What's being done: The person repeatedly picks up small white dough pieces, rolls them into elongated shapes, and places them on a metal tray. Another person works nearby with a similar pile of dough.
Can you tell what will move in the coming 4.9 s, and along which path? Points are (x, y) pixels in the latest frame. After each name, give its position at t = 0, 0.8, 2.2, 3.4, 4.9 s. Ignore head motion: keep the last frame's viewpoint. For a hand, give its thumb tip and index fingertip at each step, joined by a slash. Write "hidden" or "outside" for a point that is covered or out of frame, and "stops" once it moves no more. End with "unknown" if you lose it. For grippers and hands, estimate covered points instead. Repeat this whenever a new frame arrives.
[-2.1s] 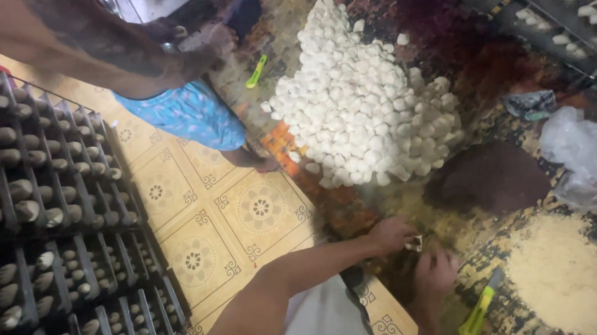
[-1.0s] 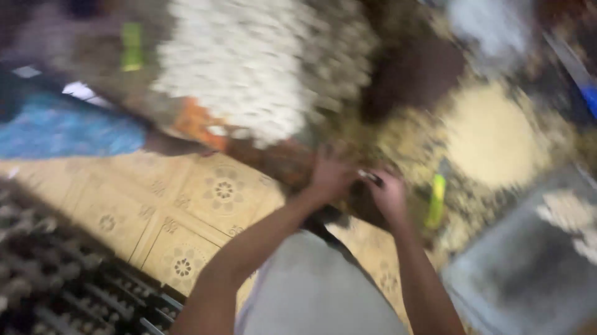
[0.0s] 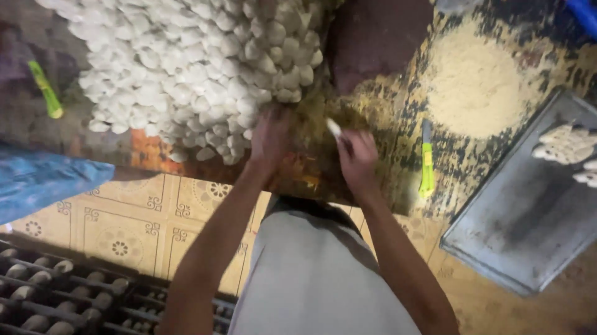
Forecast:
white dough piece: hidden (313, 169) (331, 164) (331, 174) (331, 129)
left hand: (289, 138)/(289, 116) (314, 172)/(316, 165) (333, 174)/(337, 158) (335, 180)/(335, 170) (313, 133)/(309, 120)
right hand: (337, 143)/(340, 139) (341, 105)/(347, 103) (337, 169)/(339, 158) (341, 183)/(338, 170) (348, 93)/(353, 86)

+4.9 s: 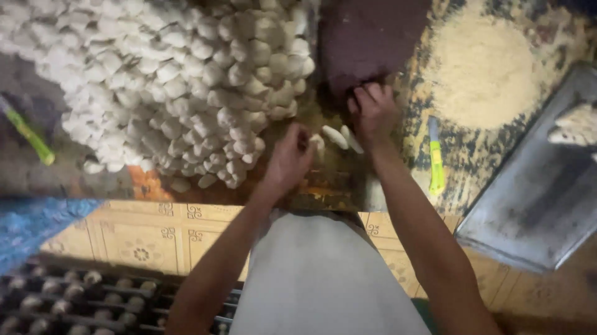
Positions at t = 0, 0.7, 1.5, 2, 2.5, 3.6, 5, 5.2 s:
white dough piece: (316, 144) (344, 176) (350, 180) (344, 176) (344, 182) (337, 154) stops
white dough piece: hidden hidden hidden hidden hidden (267, 148) (341, 182) (340, 185)
left hand: (318, 148)/(312, 135) (342, 178)/(343, 173) (343, 189)/(344, 177) (346, 190)/(345, 175) (345, 190)/(344, 176) (268, 156)/(267, 152) (341, 199)/(342, 187) (336, 198)/(337, 188)
right hand: (351, 97)/(356, 90) (352, 188)/(352, 180) (347, 186)/(351, 178) (350, 185)/(348, 178) (350, 186)/(349, 177) (366, 92)/(376, 81) (340, 192)/(343, 187) (344, 195)/(346, 198)

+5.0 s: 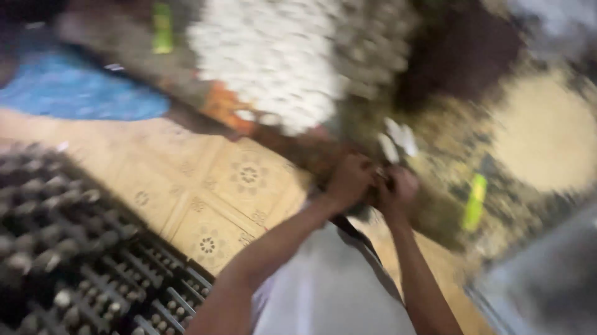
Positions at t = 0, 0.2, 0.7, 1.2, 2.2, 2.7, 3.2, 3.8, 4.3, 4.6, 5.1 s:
white dough piece: (381, 174) (378, 177) (374, 177) (380, 179) (370, 184) (404, 157) (399, 159) stops
white dough piece: hidden hidden hidden hidden hidden hidden (362, 119) (361, 163) (366, 175) stops
left hand: (379, 181)/(384, 171) (373, 180)/(377, 172) (369, 182)/(378, 167) (375, 179)/(382, 169) (373, 188)/(380, 175) (376, 135)/(381, 128) (361, 118)/(360, 113) (357, 171)/(364, 156) (369, 179)/(367, 179) (368, 173)/(370, 173) (362, 183)/(369, 167)
right hand: (377, 180)/(382, 175) (380, 183)/(381, 185) (380, 185)/(380, 176) (382, 186)/(385, 184) (379, 191)/(379, 181) (403, 158)/(412, 158) (419, 149)/(426, 151) (468, 101)/(467, 99) (374, 193)/(371, 174) (379, 192)/(372, 180) (366, 182)/(374, 178)

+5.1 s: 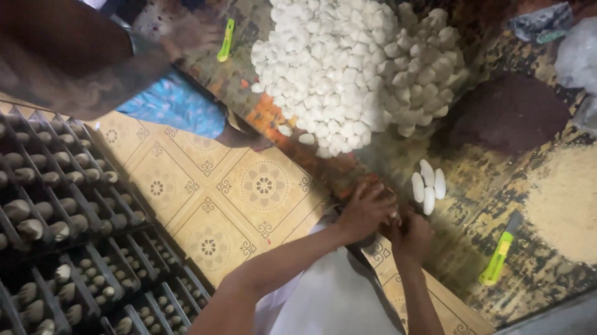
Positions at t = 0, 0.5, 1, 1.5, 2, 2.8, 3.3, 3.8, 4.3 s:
white dough piece: (394, 217) (395, 219) (397, 219) (393, 227) (399, 228) (411, 205) stops
white dough piece: hidden hidden hidden hidden hidden hidden (392, 157) (392, 186) (395, 204)
left hand: (389, 220)/(398, 207) (396, 222)/(399, 212) (397, 219)/(397, 214) (402, 227)/(405, 219) (406, 227)/(410, 218) (368, 172)/(369, 161) (387, 171)/(389, 160) (390, 196)/(391, 189) (390, 208)/(392, 205)
right hand: (390, 220)/(400, 218) (397, 226)/(400, 221) (399, 228)/(404, 226) (398, 236)/(403, 224) (403, 233)/(409, 224) (417, 211)/(428, 210) (448, 144)/(453, 143) (435, 158)/(436, 160) (387, 220)/(393, 212)

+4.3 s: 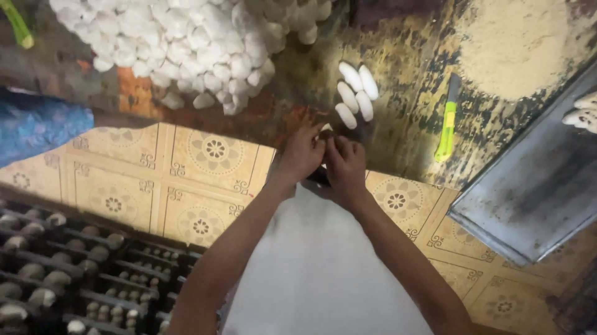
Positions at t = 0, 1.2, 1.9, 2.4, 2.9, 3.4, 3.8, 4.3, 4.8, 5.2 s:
white dough piece: (325, 131) (314, 140) (323, 142) (323, 148) (320, 145) (356, 120) (361, 127) stops
yellow-green utility knife: (448, 125) (448, 125) (448, 125) (448, 125) (448, 125) (448, 125) (442, 117) (395, 150) (373, 147) (366, 160)
left hand: (323, 135)/(325, 129) (314, 146)/(315, 131) (318, 143)/(316, 133) (325, 149)/(323, 135) (324, 148)/(323, 133) (347, 136)/(358, 114) (371, 106)/(379, 74) (371, 108)/(379, 81) (366, 111)/(375, 87) (366, 113)/(374, 91)
right hand: (326, 149)/(327, 138) (322, 140)/(327, 153) (330, 138)/(338, 147) (329, 147)/(328, 136) (323, 149)/(326, 142) (355, 128)/(365, 122) (433, 125)/(449, 124) (381, 146)/(393, 137) (371, 141)/(380, 124) (362, 139)/(369, 110)

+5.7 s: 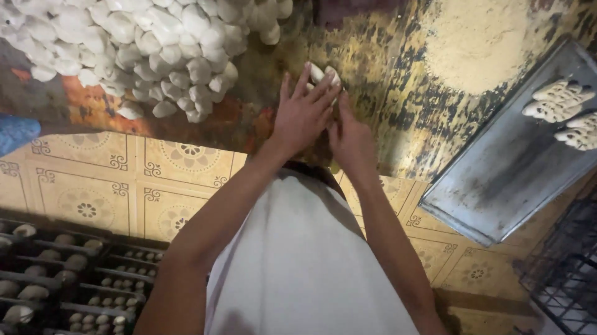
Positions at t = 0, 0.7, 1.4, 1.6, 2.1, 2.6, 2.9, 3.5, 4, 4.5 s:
white dough piece: (334, 78) (334, 78) (334, 78) (334, 78) (334, 78) (334, 78) (334, 78) (337, 87) (375, 116) (447, 95)
white dough piece: (316, 73) (316, 73) (316, 73) (316, 73) (316, 73) (316, 73) (316, 73) hidden hidden (439, 75)
white dough piece: (316, 98) (316, 98) (316, 98) (316, 98) (316, 98) (316, 98) (316, 98) (322, 105) (366, 97) (419, 88)
white dough piece: (335, 107) (335, 107) (335, 107) (335, 107) (335, 107) (335, 107) (335, 107) (335, 104) (364, 128) (422, 111)
white dough piece: (318, 118) (318, 118) (318, 118) (318, 118) (318, 118) (318, 118) (318, 118) (318, 117) (359, 110) (409, 100)
white dough piece: (333, 127) (333, 127) (333, 127) (333, 127) (333, 127) (333, 127) (333, 127) (333, 123) (361, 143) (403, 127)
yellow-green utility knife: hidden hidden (320, 162) (320, 166) (315, 153) (310, 156) (308, 157) (398, 121) stops
left hand: (334, 109)/(341, 88) (329, 101)/(333, 82) (314, 106)/(321, 84) (314, 113)/(321, 91) (309, 105)/(313, 83) (306, 92)/(310, 72) (306, 108)/(310, 89) (311, 103)/(329, 67) (363, 155)/(386, 97) (439, 70)/(441, 84)
right hand: (321, 129)/(332, 95) (328, 130)/(332, 97) (307, 138)/(311, 104) (310, 148)/(314, 117) (311, 131)/(316, 99) (306, 117)/(313, 79) (301, 142)/(307, 107) (343, 138)/(383, 102) (343, 145)/(355, 125) (423, 149)/(461, 141)

